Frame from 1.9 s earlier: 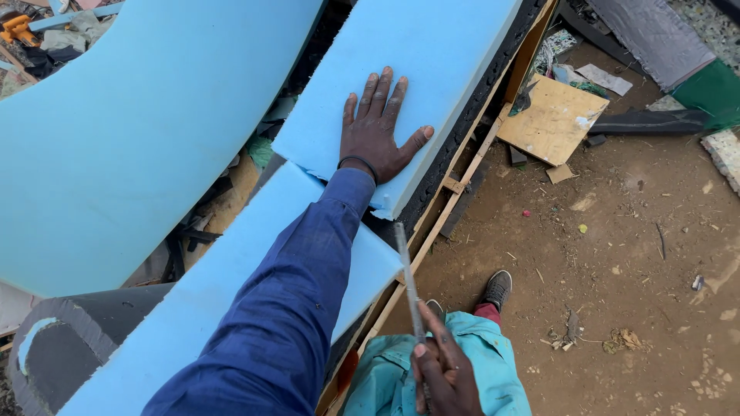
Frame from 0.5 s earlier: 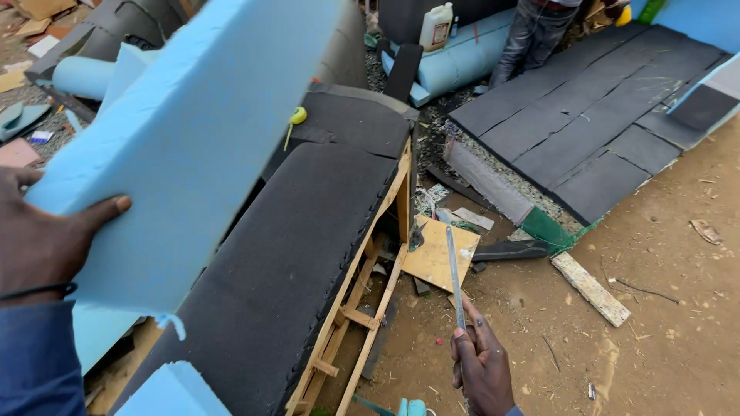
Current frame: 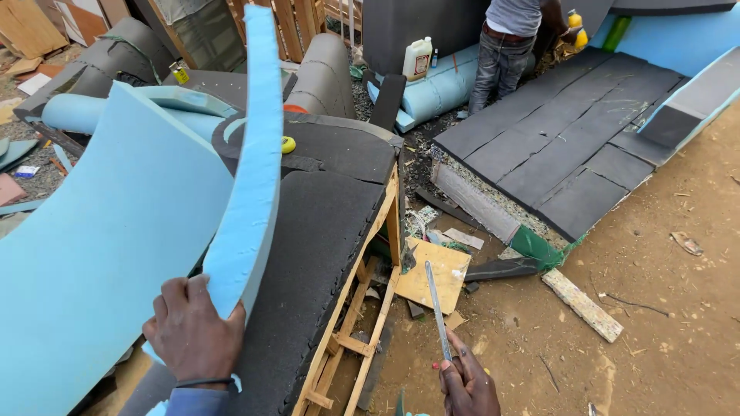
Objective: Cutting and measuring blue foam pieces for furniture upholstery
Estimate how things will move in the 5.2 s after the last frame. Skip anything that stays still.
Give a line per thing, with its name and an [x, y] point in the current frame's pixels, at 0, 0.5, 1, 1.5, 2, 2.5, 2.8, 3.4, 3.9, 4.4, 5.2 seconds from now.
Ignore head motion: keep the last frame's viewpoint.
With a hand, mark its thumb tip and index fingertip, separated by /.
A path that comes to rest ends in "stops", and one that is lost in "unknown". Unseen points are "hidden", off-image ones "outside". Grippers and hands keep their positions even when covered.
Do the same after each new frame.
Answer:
metal hacksaw blade: [439, 321] [426, 316] [273, 274] [279, 269] [272, 275] [299, 270] [286, 275] [281, 274] [323, 237] [458, 227] [454, 150]
long blue foam slab with a ragged edge: [252, 185] [330, 209] [311, 234] [304, 272] [305, 254] [311, 248] [317, 209] [320, 219] [320, 220] [342, 179] [375, 126]
tapered blue foam slab: [158, 409] [158, 409] [158, 409] outside outside [139, 382] [154, 390] [157, 384] [157, 384] [157, 384] hidden
left hand: [246, 306]/[209, 279] [329, 349]/[333, 314] [275, 415]/[254, 407] outside outside outside [47, 403]/[57, 406] [111, 383]/[91, 391] [264, 328]/[235, 318] [341, 219]/[303, 198] [387, 137]/[364, 121]
right hand: [447, 360]/[450, 326] [424, 331]/[417, 326] [285, 304]/[299, 278] [294, 304]/[306, 271] [282, 302]/[300, 279] [307, 297]/[321, 272] [290, 298]/[305, 275] [286, 299]/[300, 274] [327, 272]/[344, 267] [455, 234]/[448, 232] [457, 154]/[458, 148]

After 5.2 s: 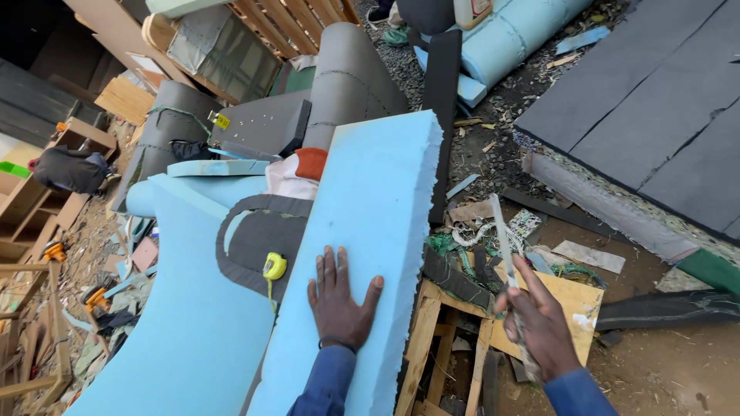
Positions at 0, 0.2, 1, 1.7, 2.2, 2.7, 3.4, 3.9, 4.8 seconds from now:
metal hacksaw blade: [509, 266] [460, 176] [437, 127] [434, 185] [435, 160] [427, 236] [421, 279] [420, 323] [410, 335]
long blue foam slab with a ragged edge: [358, 254] [359, 243] [363, 232] [365, 233] [360, 248] [359, 254] [360, 254] [361, 261] [353, 290]
right hand: [513, 286]/[519, 252] [463, 202]/[470, 173] [441, 158]/[446, 131] [436, 202]/[439, 171] [437, 170]/[441, 142] [429, 249]/[433, 219] [426, 290]/[428, 258] [421, 330]/[424, 294] [412, 351]/[418, 312]

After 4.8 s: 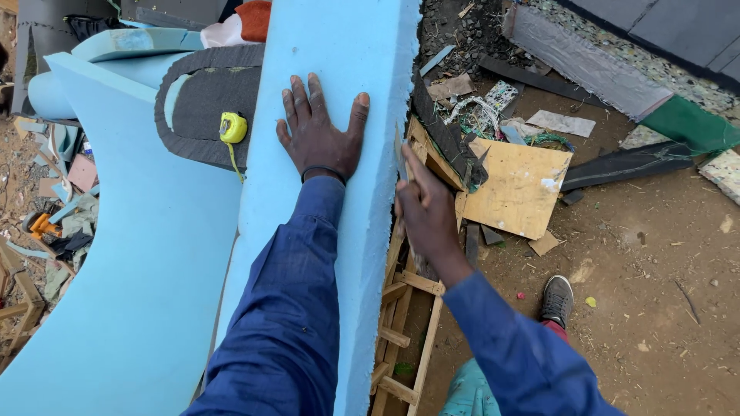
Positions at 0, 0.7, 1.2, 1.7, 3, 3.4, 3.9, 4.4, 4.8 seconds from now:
metal hacksaw blade: [401, 168] [396, 214] [396, 242] [391, 236] [390, 302] outside [381, 377] outside outside
long blue foam slab with a ragged edge: [330, 133] [336, 180] [312, 243] [305, 250] [317, 298] [311, 299] [311, 302] stops
left hand: [364, 101]/[312, 76] [365, 123]/[317, 86] [353, 328]/[304, 269] [353, 326]/[303, 270] [346, 313]/[300, 267] [345, 312]/[300, 265] [348, 306]/[303, 261] stops
right hand: [405, 181]/[408, 144] [393, 226]/[399, 183] [400, 260]/[396, 216] [387, 249]/[385, 208] [391, 327]/[394, 274] outside/[386, 399] [377, 390]/[376, 335] outside/[382, 389] outside

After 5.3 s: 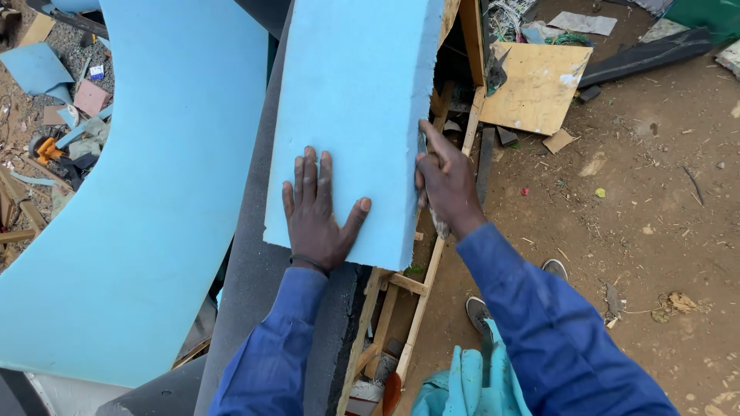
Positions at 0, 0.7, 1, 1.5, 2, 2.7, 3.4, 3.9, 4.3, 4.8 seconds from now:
metal hacksaw blade: [423, 150] [423, 194] [417, 283] [415, 267] [385, 361] [555, 204] outside outside hidden hidden
long blue foam slab with a ragged edge: [358, 87] [349, 121] [356, 128] [354, 147] [353, 132] [348, 72] [395, 54] outside outside [568, 66]
left hand: [371, 200]/[326, 153] [375, 192]/[327, 149] [377, 191]/[329, 148] [379, 188]/[332, 145] [378, 186]/[327, 145] [332, 223]/[328, 245] [352, 265]/[345, 227] [465, 249]/[454, 232] [545, 219]/[498, 217] [682, 194]/[552, 152]
right hand: [422, 161]/[422, 126] [420, 205]/[425, 169] [415, 293]/[418, 248] [414, 267]/[419, 223] [419, 411]/[408, 361] [544, 262]/[541, 226] outside outside outside [619, 83]/[694, 109]

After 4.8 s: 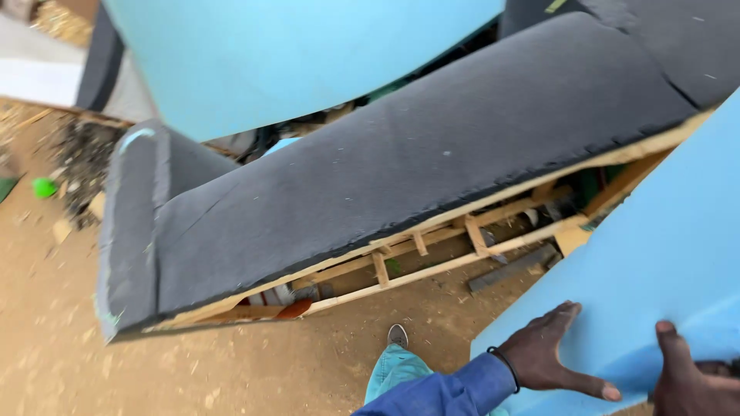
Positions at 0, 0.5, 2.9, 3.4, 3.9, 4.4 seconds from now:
metal hacksaw blade: hidden hidden hidden [368, 305] [247, 299] [232, 303]
long blue foam slab with a ragged edge: [647, 272] [505, 209] [339, 303] [301, 300] [155, 358] [178, 352]
left hand: [608, 389]/[573, 302] outside/[445, 260] outside/[320, 386] outside/[311, 371] [156, 344]/[145, 283] [112, 307]/[176, 261]
right hand: [664, 318]/[682, 383] [509, 321]/[540, 304] unknown

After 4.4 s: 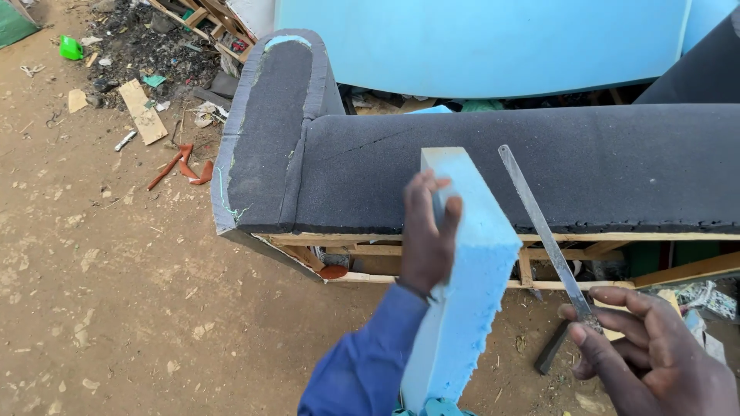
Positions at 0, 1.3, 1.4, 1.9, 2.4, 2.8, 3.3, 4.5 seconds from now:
metal hacksaw blade: [549, 243] [454, 175] [446, 168] [462, 180] [474, 197] [471, 194] [493, 256] [480, 297]
left hand: [454, 201]/[448, 181] [429, 157]/[423, 161] [433, 154]/[424, 155] [429, 156]/[424, 156] [429, 156]/[422, 157] [432, 159]/[422, 157] [424, 163]/[418, 167] [416, 170]/[425, 161]
right hand: [575, 326]/[597, 290] [480, 206]/[474, 184] [473, 193]/[468, 177] [492, 197]/[478, 181] [491, 207]/[489, 199] [486, 211]/[474, 191] [499, 269]/[493, 244] [495, 364]/[488, 311]

